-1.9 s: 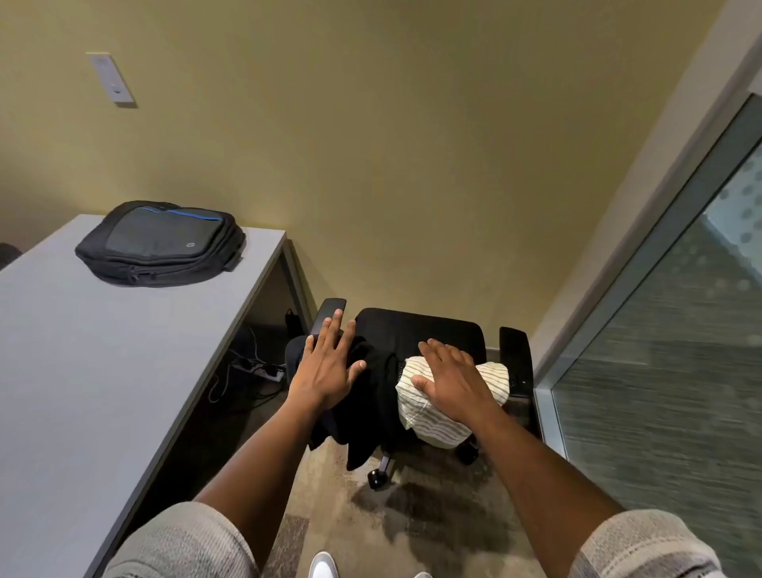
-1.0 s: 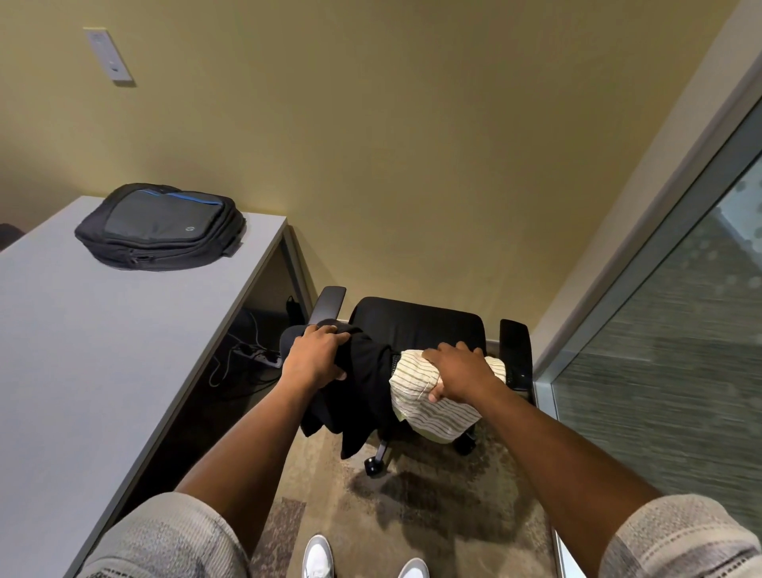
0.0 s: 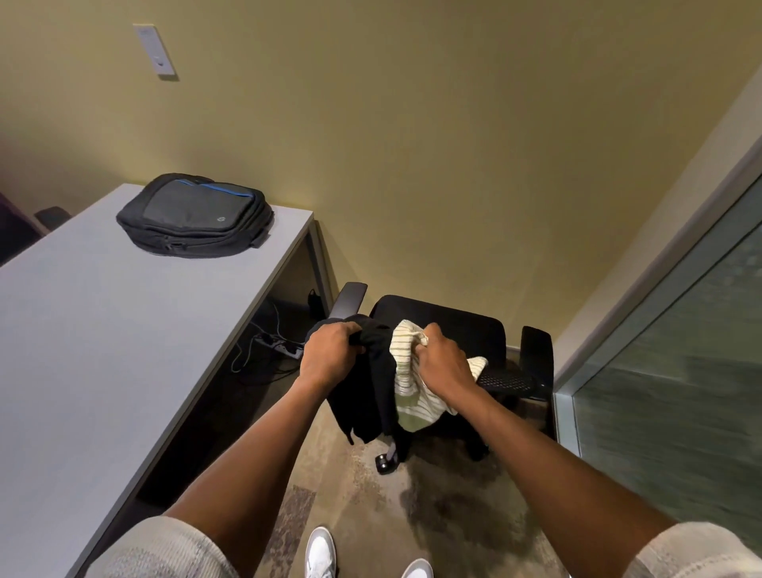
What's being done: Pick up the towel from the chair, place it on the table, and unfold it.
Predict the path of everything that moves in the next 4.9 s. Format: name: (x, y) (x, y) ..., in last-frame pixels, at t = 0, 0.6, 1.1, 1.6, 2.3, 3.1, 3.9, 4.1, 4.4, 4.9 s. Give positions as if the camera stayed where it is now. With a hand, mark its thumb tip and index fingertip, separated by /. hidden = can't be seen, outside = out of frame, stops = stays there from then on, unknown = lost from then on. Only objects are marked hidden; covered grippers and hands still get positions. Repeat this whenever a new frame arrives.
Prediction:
green and cream striped towel: (419, 384) (343, 356) (190, 337) (11, 346) outside outside outside outside outside outside
black top: (361, 381) (305, 365) (174, 358) (18, 384) outside outside outside outside outside outside
left hand: (360, 346)/(360, 328) (297, 321)/(300, 307) (150, 317)/(153, 307) outside outside outside outside outside outside outside
right hand: (417, 341)/(422, 341) (337, 317)/(333, 316) (188, 305)/(178, 302) (8, 316)/outside outside outside outside outside outside outside

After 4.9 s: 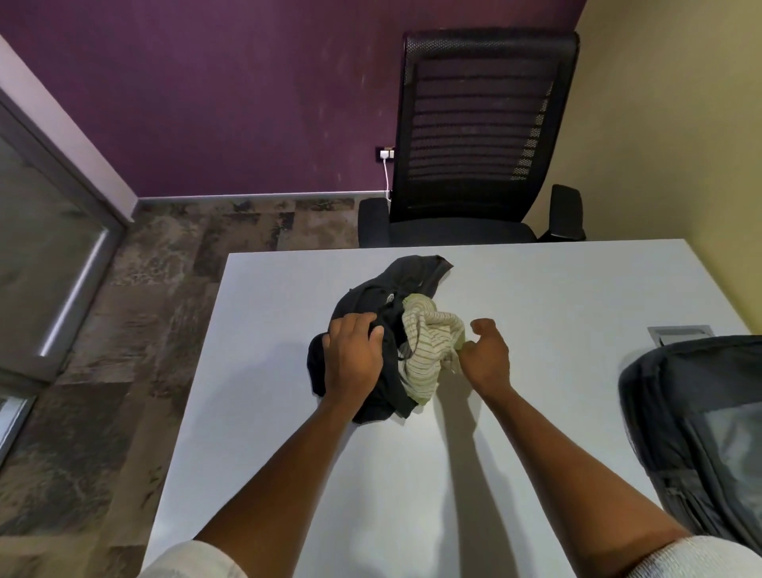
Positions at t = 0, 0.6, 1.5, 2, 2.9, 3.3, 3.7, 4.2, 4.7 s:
green and cream striped towel: (429, 346) (449, 368) (441, 532) outside outside outside outside outside outside
left hand: (376, 328)/(371, 320) (442, 368)/(440, 361) (437, 462)/(438, 453) (317, 515)/(311, 519) outside/(104, 577) outside outside outside (107, 434)/(123, 416)
right hand: (467, 343)/(473, 327) (475, 382)/(474, 352) (508, 469)/(497, 471) (580, 496)/(576, 526) outside outside outside outside outside

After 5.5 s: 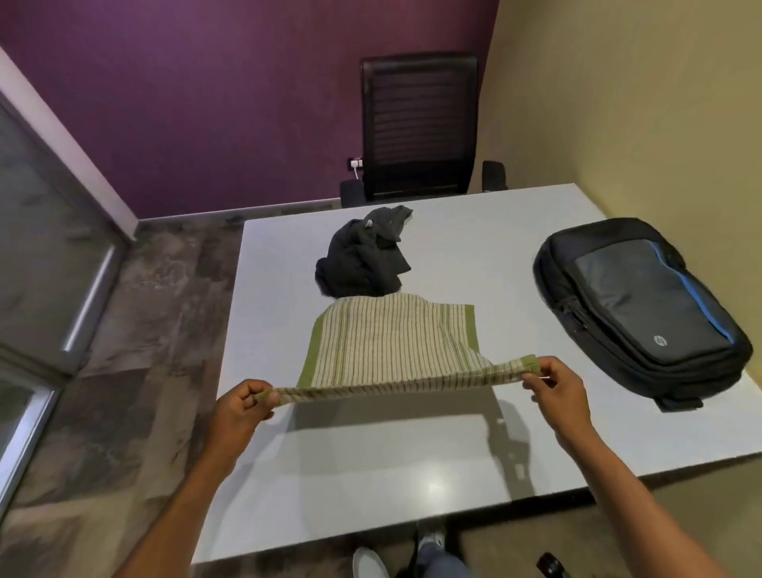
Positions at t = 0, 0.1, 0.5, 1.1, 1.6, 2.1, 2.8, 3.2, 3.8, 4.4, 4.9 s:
green and cream striped towel: (396, 353) (397, 387) (400, 408) (396, 380) (396, 377) (396, 377) (394, 380) (396, 378) (401, 386) stops
left hand: (276, 401)/(274, 400) (278, 427)/(276, 427) (281, 437)/(284, 434) (290, 351)/(292, 349) (321, 347)/(309, 330) (349, 398)/(326, 370) (364, 403)/(344, 373) (363, 409)/(345, 386) (359, 421)/(353, 413) (314, 416)/(301, 408) (316, 411)/(309, 411)
right hand: (527, 383)/(523, 377) (526, 410)/(522, 405) (529, 428)/(525, 424) (483, 331)/(488, 332) (467, 336)/(472, 321) (441, 368)/(446, 346) (418, 397)/(422, 370) (432, 389)/(428, 362) (423, 419)/(420, 388) (350, 490)/(358, 460) (361, 490)/(357, 463)

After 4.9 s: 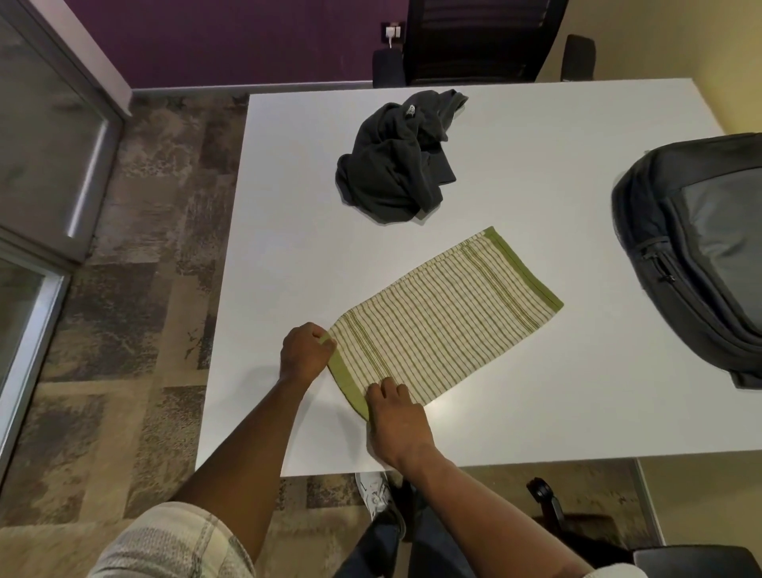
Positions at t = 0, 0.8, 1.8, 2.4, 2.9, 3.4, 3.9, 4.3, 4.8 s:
green and cream striped towel: (438, 319) (447, 308) (497, 290) (492, 274) (477, 292) (478, 295) (476, 296) (474, 305) (465, 316)
left hand: (331, 339)/(323, 337) (352, 292)/(337, 274) (499, 220)/(485, 210) (495, 285)/(476, 260) (478, 320)/(457, 283) (473, 309)/(460, 271) (452, 358)/(448, 330) (441, 341)/(443, 332) (418, 336)/(415, 329)
right hand: (377, 430)/(375, 400) (386, 388)/(383, 370) (550, 299)/(538, 293) (517, 280)/(516, 266) (498, 288)/(501, 264) (504, 284)/(506, 259) (514, 358)/(512, 331) (516, 360)/(510, 350) (525, 354)/(524, 348)

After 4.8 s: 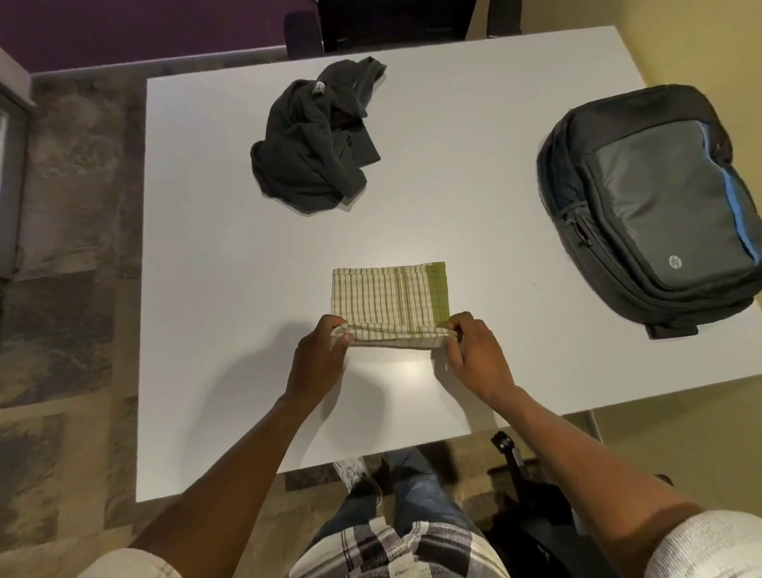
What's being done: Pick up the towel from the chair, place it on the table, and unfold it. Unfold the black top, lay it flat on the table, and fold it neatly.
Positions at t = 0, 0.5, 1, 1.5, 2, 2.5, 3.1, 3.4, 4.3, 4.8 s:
green and cream striped towel: (391, 305) (389, 292) (392, 285) (388, 286) (387, 291) (399, 279) (450, 165) (462, 113) (471, 99) (471, 99)
left hand: (343, 332)/(341, 325) (345, 289)/(336, 278) (333, 267)/(329, 264) (394, 315)/(376, 277) (351, 348)/(343, 300) (365, 334)/(363, 288) (428, 205)/(417, 170) (445, 158)/(432, 122) (382, 148)/(378, 118) (328, 175)/(315, 140)
right hand: (449, 337)/(448, 331) (443, 273)/(451, 260) (440, 243)/(445, 233) (408, 311)/(404, 280) (427, 328)/(427, 295) (443, 303)/(441, 279) (490, 186)/(486, 161) (502, 136)/(494, 113) (432, 171)/(417, 149) (396, 208)/(399, 193)

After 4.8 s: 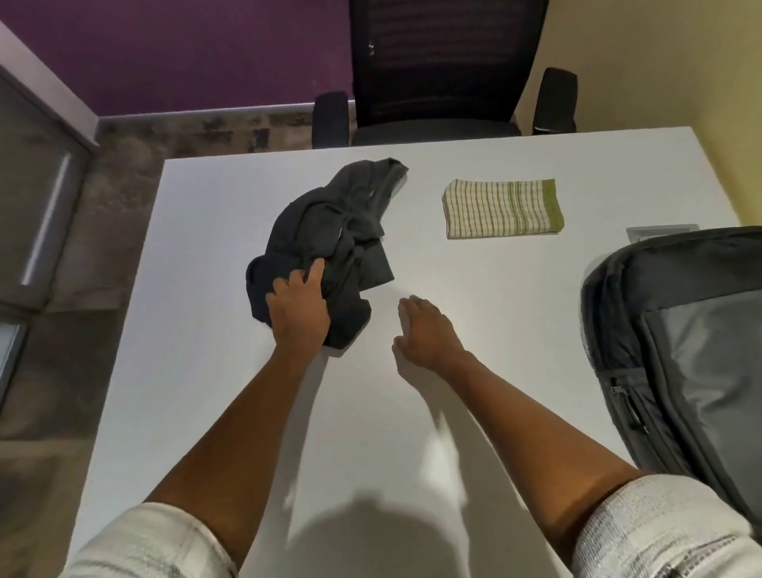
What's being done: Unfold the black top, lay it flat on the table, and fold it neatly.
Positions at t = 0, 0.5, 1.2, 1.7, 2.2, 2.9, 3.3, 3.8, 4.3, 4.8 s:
black top: (326, 253) (312, 355) (307, 411) (302, 420) (279, 411) (244, 408) (236, 424) (255, 457) (244, 402) (216, 334)
left hand: (323, 297)/(313, 258) (302, 443)/(289, 407) (302, 401)/(266, 357) (256, 386)/(255, 389) (163, 364)/(164, 375) outside/(12, 311) (148, 369)/(123, 295) (40, 304)/(76, 288) (59, 263)/(71, 255) outside
right hand: (398, 341)/(405, 320) (354, 442)/(370, 411) (384, 459)/(383, 437) (343, 446)/(358, 388) (345, 430)/(352, 428) (235, 336)/(251, 330) (126, 334)/(156, 321) (146, 346)/(184, 318) (94, 368)/(152, 284) (226, 197)/(248, 217)

